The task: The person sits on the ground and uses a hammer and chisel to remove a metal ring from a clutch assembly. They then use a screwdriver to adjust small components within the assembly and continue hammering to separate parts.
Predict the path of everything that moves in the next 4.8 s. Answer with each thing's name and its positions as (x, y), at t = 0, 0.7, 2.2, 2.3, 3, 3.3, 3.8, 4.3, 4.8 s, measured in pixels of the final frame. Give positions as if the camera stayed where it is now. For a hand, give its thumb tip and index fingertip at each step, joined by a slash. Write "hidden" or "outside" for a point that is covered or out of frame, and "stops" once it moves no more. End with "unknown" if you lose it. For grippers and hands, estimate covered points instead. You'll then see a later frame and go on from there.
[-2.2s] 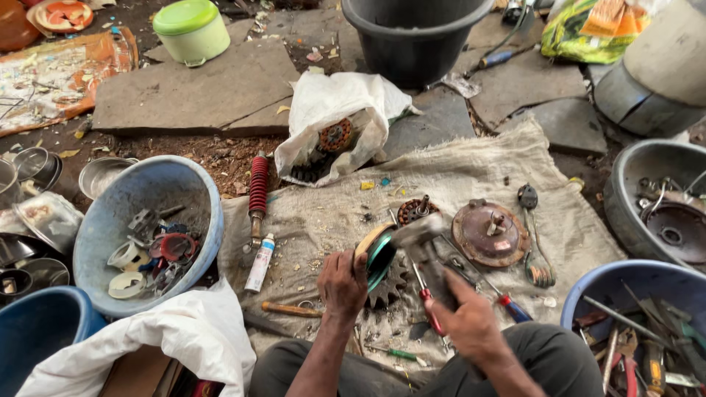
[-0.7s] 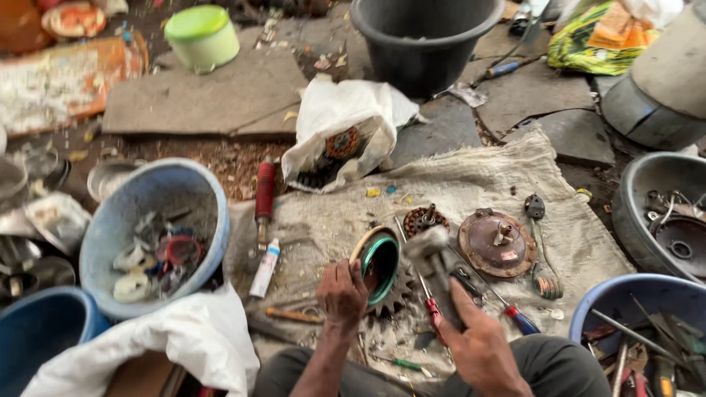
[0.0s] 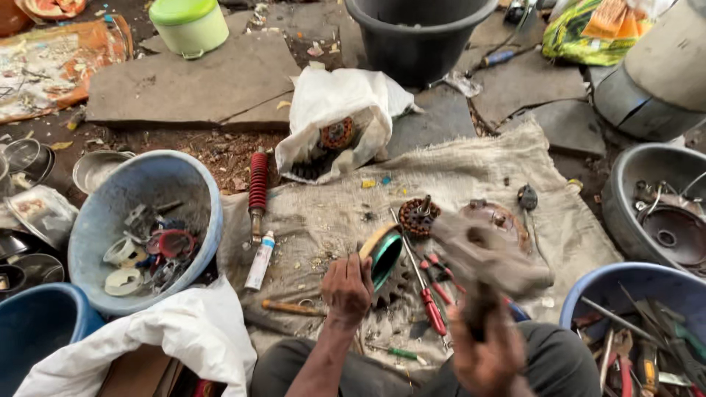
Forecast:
metal hammer: (485, 276) (427, 282) (435, 282) (437, 307) (393, 286) (394, 283) (425, 276) (412, 278) (423, 287)
round tan metal housing: (378, 255) (383, 258) (354, 272) (356, 271) (358, 267) stops
green metal ring: (385, 260) (389, 262) (356, 270) (356, 269) (362, 265) (367, 263) (362, 263) (360, 270) (359, 264)
left hand: (369, 262)/(357, 259) (376, 273)/(366, 268) (316, 259)/(318, 270) (315, 260)/(318, 273) (326, 254)/(330, 267) (338, 252)/(337, 262) (321, 251)/(329, 262) (321, 252)/(331, 269) (319, 255)/(325, 271)
right hand: (451, 315)/(477, 282) (430, 328)/(444, 288) (434, 326)/(442, 288) (429, 331)/(439, 305) (396, 312)/(407, 284) (403, 313)/(410, 278) (421, 304)/(428, 282) (410, 301)/(424, 280) (422, 300)/(417, 299)

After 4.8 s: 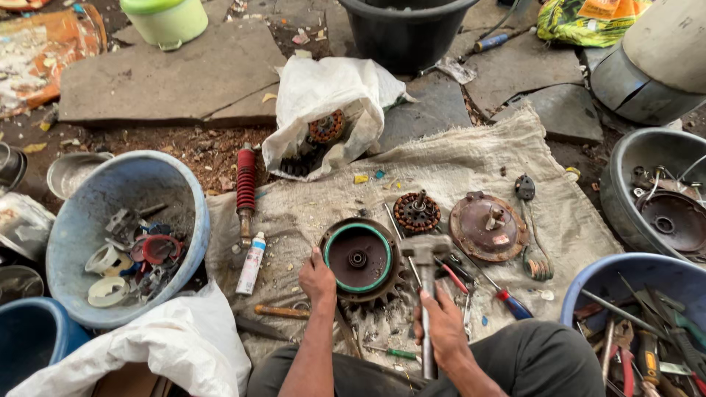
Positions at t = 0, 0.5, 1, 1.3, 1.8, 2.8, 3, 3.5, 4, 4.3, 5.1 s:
metal hammer: (426, 281) (420, 293) (412, 276) (481, 265) (444, 266) (427, 299) (437, 284) (411, 283) (537, 324) (438, 275) (432, 303)
round tan metal housing: (359, 259) (351, 263) (350, 259) (351, 264) (353, 265) (360, 289) (358, 280) (354, 270) (356, 276) (349, 283) (355, 325)
green metal ring: (357, 257) (353, 262) (349, 256) (351, 263) (353, 264) (360, 287) (359, 279) (355, 269) (357, 275) (347, 282) (353, 330)
left hand: (316, 250)/(323, 266) (312, 248)/(317, 256) (309, 248)/(319, 267) (311, 247)/(313, 259) (312, 243)/(314, 268) (323, 262)/(313, 281) (321, 263)/(326, 280) (320, 247)/(324, 257) (320, 246)/(322, 268) (318, 240)/(317, 265) (354, 290)/(339, 298)
right hand: (425, 295)/(419, 293) (414, 301)/(416, 293) (408, 295)/(409, 282) (456, 296)/(472, 264) (436, 304)/(441, 275) (421, 311)/(429, 286) (429, 305)/(439, 270) (416, 308)/(429, 281) (465, 315)/(471, 297) (434, 292)/(449, 268) (421, 301)/(423, 295)

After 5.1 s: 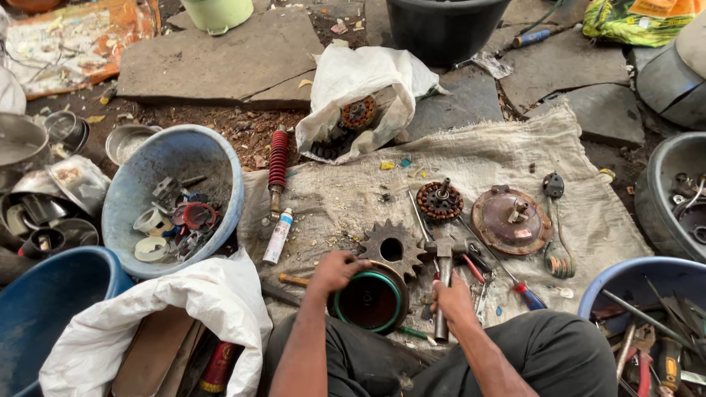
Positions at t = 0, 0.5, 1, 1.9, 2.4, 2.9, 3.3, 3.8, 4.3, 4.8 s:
metal hammer: (443, 276) (432, 267) stops
round tan metal housing: (370, 297) (412, 276) (390, 288) (401, 291) (397, 305) (402, 302) (402, 303) (366, 269) (327, 248) (323, 256)
green metal ring: (367, 301) (418, 288) hidden hidden hidden hidden hidden (408, 326) (400, 315) (503, 276)
left hand: (371, 264)/(356, 272) (412, 289)/(393, 278) (359, 268)/(349, 258) (359, 304)/(356, 286) (366, 303)/(366, 294) (370, 287)/(377, 284) (368, 291)/(370, 283) (344, 264)/(339, 251) (339, 255)/(320, 244) (336, 268)/(324, 268)
right hand: (434, 280)/(437, 275) (445, 263)/(420, 270) (424, 282)/(417, 285) (440, 305)/(451, 289) (432, 296)/(437, 290) (434, 283)/(436, 284) (437, 280)/(441, 279) (416, 277)/(417, 268) (404, 309)/(413, 297) (534, 261)/(519, 269)

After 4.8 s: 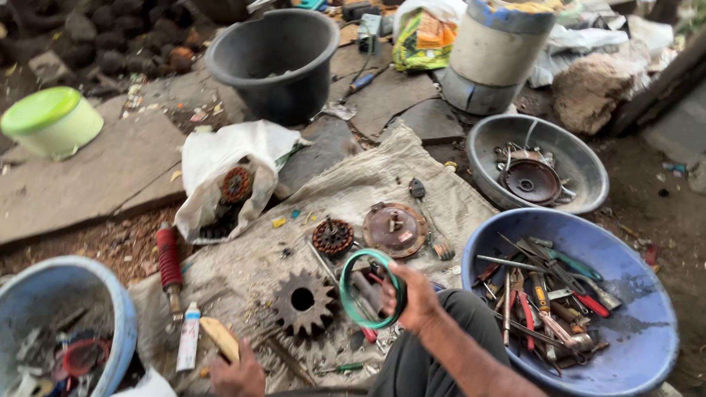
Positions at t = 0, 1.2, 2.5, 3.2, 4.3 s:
round tan metal housing: (221, 340) (536, 177) stops
green metal ring: (372, 289) hidden (313, 363) (298, 379) outside
left hand: (243, 344)/(233, 350) (448, 229)/(443, 212) (274, 351)/(285, 354) (253, 378)/(272, 370) outside
right hand: (393, 265)/(386, 276) (361, 305)/(360, 287) (318, 322)/(320, 330) (305, 334)/(307, 327) outside/(323, 376)

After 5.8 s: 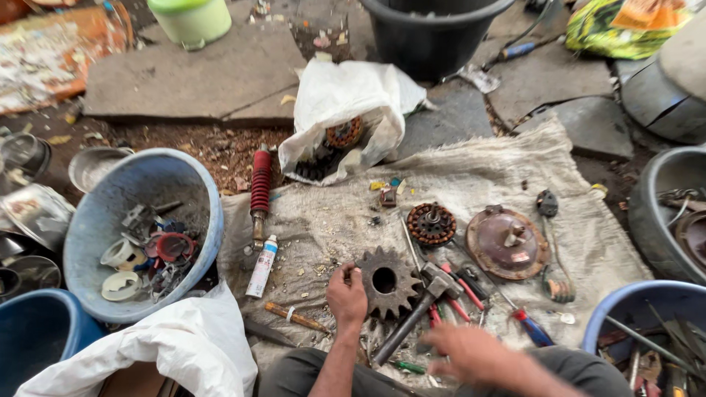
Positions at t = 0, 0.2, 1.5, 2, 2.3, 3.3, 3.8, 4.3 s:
heavy toothed gear: (386, 283) (386, 283) (376, 289) (383, 301) (380, 302) (393, 308) stops
small copper coil component: (387, 197) (387, 197) (311, 283) (327, 273) (333, 275) (374, 289) (377, 299) (371, 289)
left hand: (355, 270)/(354, 267) (348, 268)/(345, 265) (316, 280)/(311, 280) (329, 273)/(325, 275) (337, 275)/(335, 276) (371, 295)/(366, 285) (379, 297)/(375, 291) (368, 281)/(366, 279)
right hand: (434, 371)/(426, 340) (404, 257)/(406, 245) (371, 336)/(372, 292) (379, 344)/(378, 299) (374, 347)/(377, 300) outside/(561, 386) (409, 351)/(410, 327) (373, 316)/(380, 300)

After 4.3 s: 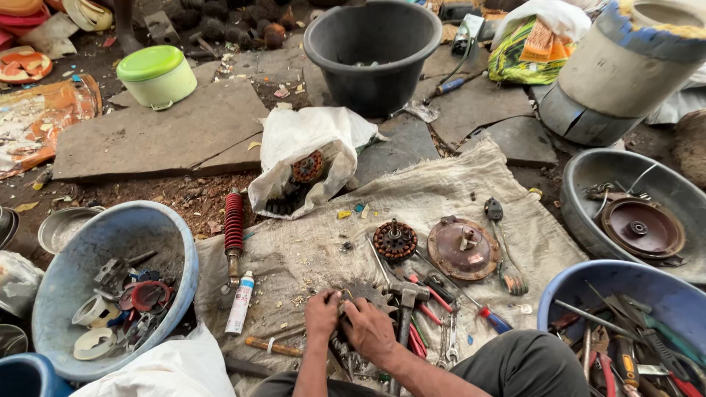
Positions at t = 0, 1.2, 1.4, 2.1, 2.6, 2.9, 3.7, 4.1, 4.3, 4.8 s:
metal hammer: (406, 311) (406, 311) (406, 311) (406, 311) (406, 311) (406, 311) (398, 325) stops
flat steel chisel: (330, 356) (330, 356) (330, 356) (330, 356) (330, 356) (329, 351) (301, 299) (316, 295) stops
left hand: (338, 293)/(337, 293) (342, 291)/(332, 299) (325, 291)/(317, 299) (310, 298)/(300, 301) (313, 304)/(305, 304) (312, 309)/(307, 304) (299, 299)/(299, 287) (321, 298)/(326, 288) (323, 299)/(325, 289) (325, 304)/(327, 291)
right hand: (343, 322)/(348, 307) (428, 373)/(423, 361) (441, 377)/(439, 370) (632, 374)/(656, 390) outside outside (390, 327)/(392, 320) (381, 331)/(385, 323) (379, 331)/(382, 322) (392, 328)/(402, 317)

